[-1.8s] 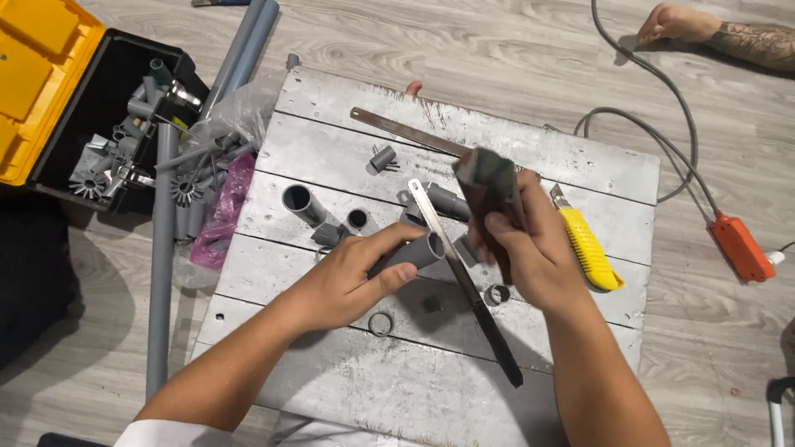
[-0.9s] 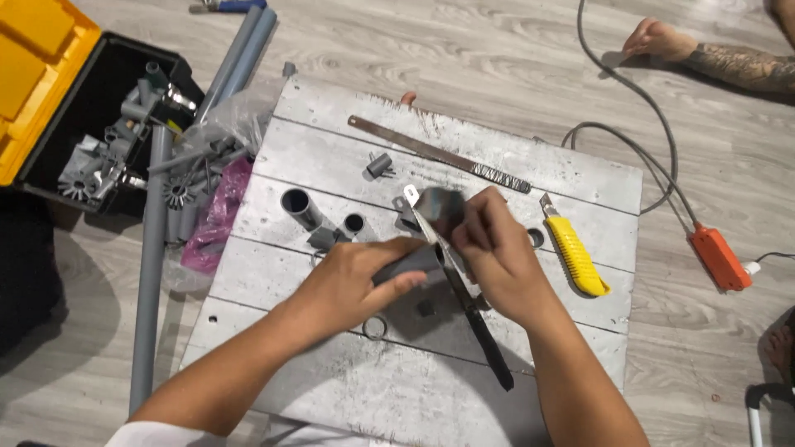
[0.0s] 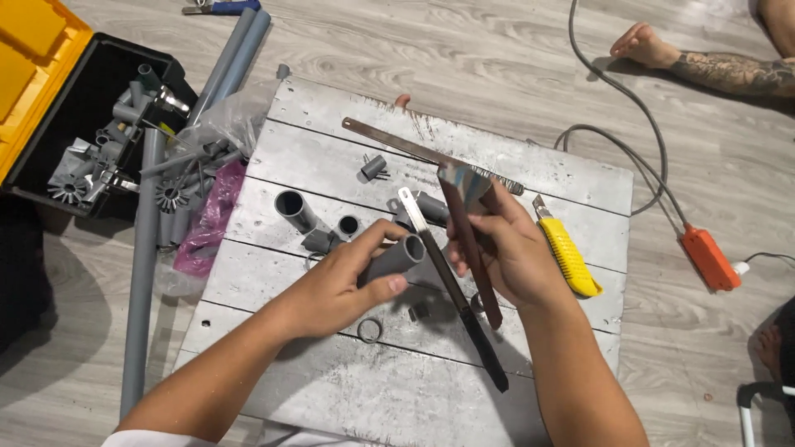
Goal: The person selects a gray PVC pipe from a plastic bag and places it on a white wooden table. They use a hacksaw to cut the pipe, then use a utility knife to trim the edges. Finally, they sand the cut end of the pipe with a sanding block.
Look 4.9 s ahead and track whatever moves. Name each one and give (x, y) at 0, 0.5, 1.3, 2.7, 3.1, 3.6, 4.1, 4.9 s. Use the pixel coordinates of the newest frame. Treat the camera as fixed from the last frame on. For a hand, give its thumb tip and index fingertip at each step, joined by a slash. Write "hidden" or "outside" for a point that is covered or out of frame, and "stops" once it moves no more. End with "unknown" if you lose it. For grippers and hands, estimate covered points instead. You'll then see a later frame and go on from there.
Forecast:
short gray PVC pipe: (388, 263) (352, 252) (369, 274) (365, 263) hidden hidden hidden hidden
dark red sandpaper sheet: (470, 230) (410, 239) (428, 246) (396, 276) (389, 269) (389, 250) (387, 239) (382, 292)
left hand: (402, 278)/(414, 252) (401, 247)/(384, 245) (411, 256)/(400, 252) (405, 269)/(402, 245) (396, 267)/(395, 236) (395, 281)/(395, 269) (392, 271)/(393, 266) (416, 272)/(400, 238)
right hand: (476, 215)/(466, 186) (429, 248)/(465, 265) (421, 274)/(422, 240) (420, 268)/(394, 244) (407, 272)/(388, 238) (424, 265)/(397, 220) (410, 255)/(391, 217) (405, 305)/(379, 272)

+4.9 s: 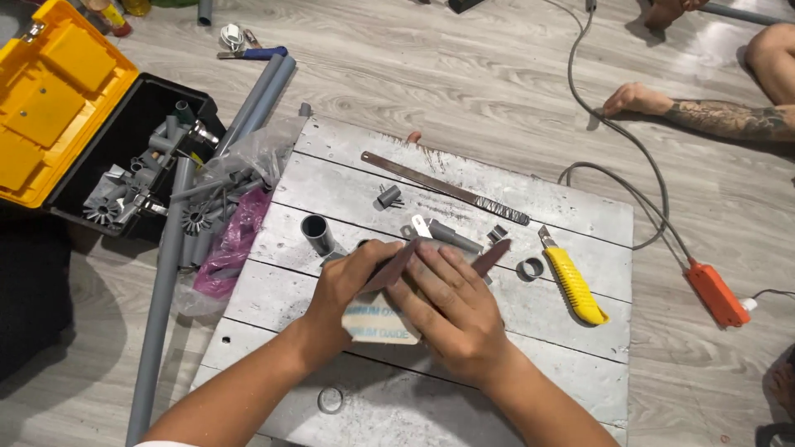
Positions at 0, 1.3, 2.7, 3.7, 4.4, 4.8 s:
dark red sandpaper sheet: (388, 302) (402, 286) (389, 280) (392, 264) (391, 271) (395, 247)
left hand: (419, 285)/(404, 253) (408, 309)/(403, 258) (403, 283)/(405, 248) (371, 267)/(390, 231) (383, 263)/(378, 226) (388, 274)/(379, 263)
right hand: (409, 314)/(385, 283) (412, 288)/(398, 265) (400, 300)/(387, 263) (399, 294)/(389, 250) (397, 298)/(383, 251) (411, 287)/(394, 233)

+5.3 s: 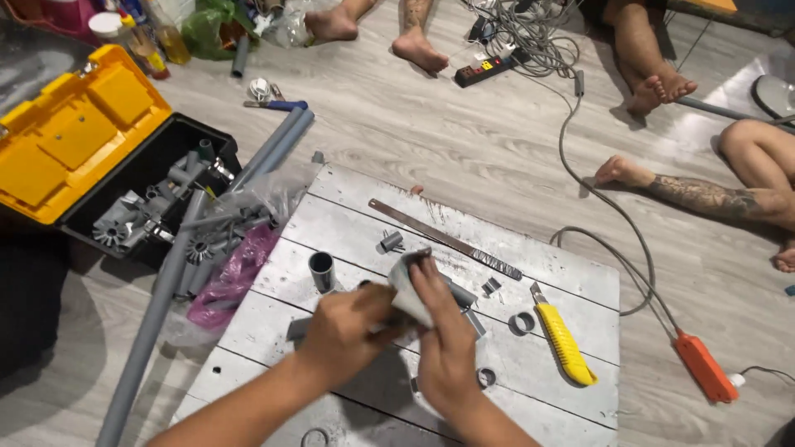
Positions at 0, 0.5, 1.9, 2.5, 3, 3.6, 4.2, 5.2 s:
short gray PVC pipe: (352, 318) (347, 315) (350, 320) (346, 291) (328, 289) (331, 290) (341, 314) (337, 303)
dark red sandpaper sheet: (410, 288) (402, 289) (397, 281) (388, 299) (390, 292) (394, 284) (407, 266) (395, 273)
left hand: (407, 328)/(403, 301) (404, 318)/(392, 311) (405, 320)/(382, 313) (388, 295)/(384, 264) (377, 296)/(384, 254) (373, 290)/(389, 253) (403, 313)/(402, 301) (392, 302)/(394, 269)
right hand: (429, 333)/(410, 271) (416, 326)/(403, 273) (414, 314)/(396, 264) (402, 328)/(391, 283) (405, 337)/(391, 276) (408, 328)/(393, 274) (423, 316)/(403, 257) (404, 300)/(394, 254)

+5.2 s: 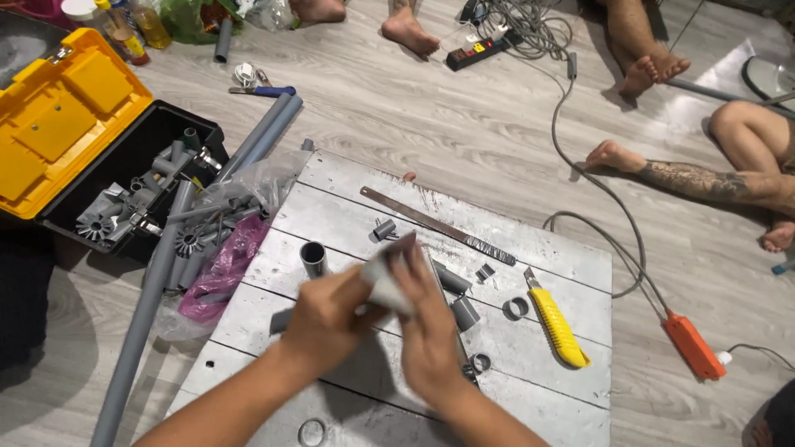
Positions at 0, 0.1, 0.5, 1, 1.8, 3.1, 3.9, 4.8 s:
short gray PVC pipe: (332, 307) (332, 308) (330, 299) (341, 285) (325, 310) (349, 286) (331, 299) (349, 321)
dark red sandpaper sheet: (390, 276) (396, 278) (378, 293) (379, 297) (382, 290) (413, 292) (381, 301) (396, 270)
left hand: (387, 304)/(389, 272) (391, 309)/(392, 287) (371, 288)/(383, 266) (364, 281)/(376, 255) (374, 305)/(379, 275) (385, 291)/(381, 257) (375, 289)/(385, 268) (398, 324)/(401, 309)
right hand: (400, 302)/(389, 257) (412, 327)/(397, 259) (392, 327)/(380, 279) (389, 333)/(376, 290) (397, 323)/(385, 280) (417, 352)/(403, 326) (396, 330)/(384, 290) (413, 314)/(396, 258)

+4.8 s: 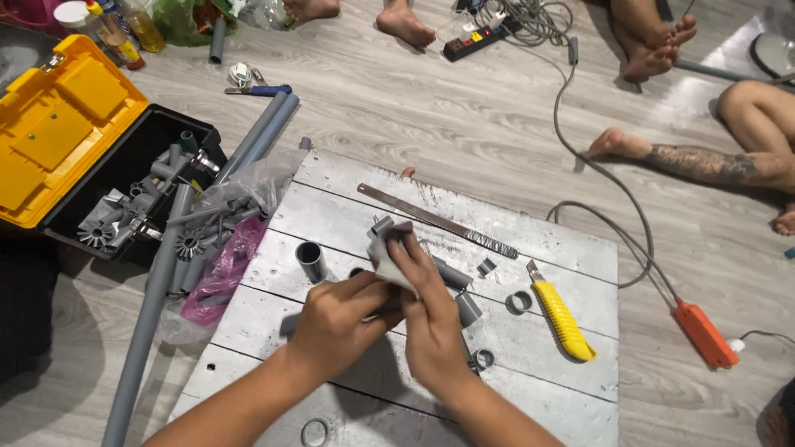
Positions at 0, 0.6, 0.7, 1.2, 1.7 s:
short gray PVC pipe: (344, 312) (327, 299) (327, 298) (339, 273) (339, 301)
dark red sandpaper sheet: (390, 258) (379, 275) (376, 272) (480, 245) (386, 264)
left hand: (395, 313)/(396, 297) (373, 293)/(379, 257) (376, 293)/(374, 263) (372, 281)/(362, 251) (384, 303)/(373, 278)
right hand: (409, 303)/(388, 247) (398, 324)/(382, 268) (392, 310)/(379, 268) (504, 269)/(487, 247) (407, 305)/(381, 252)

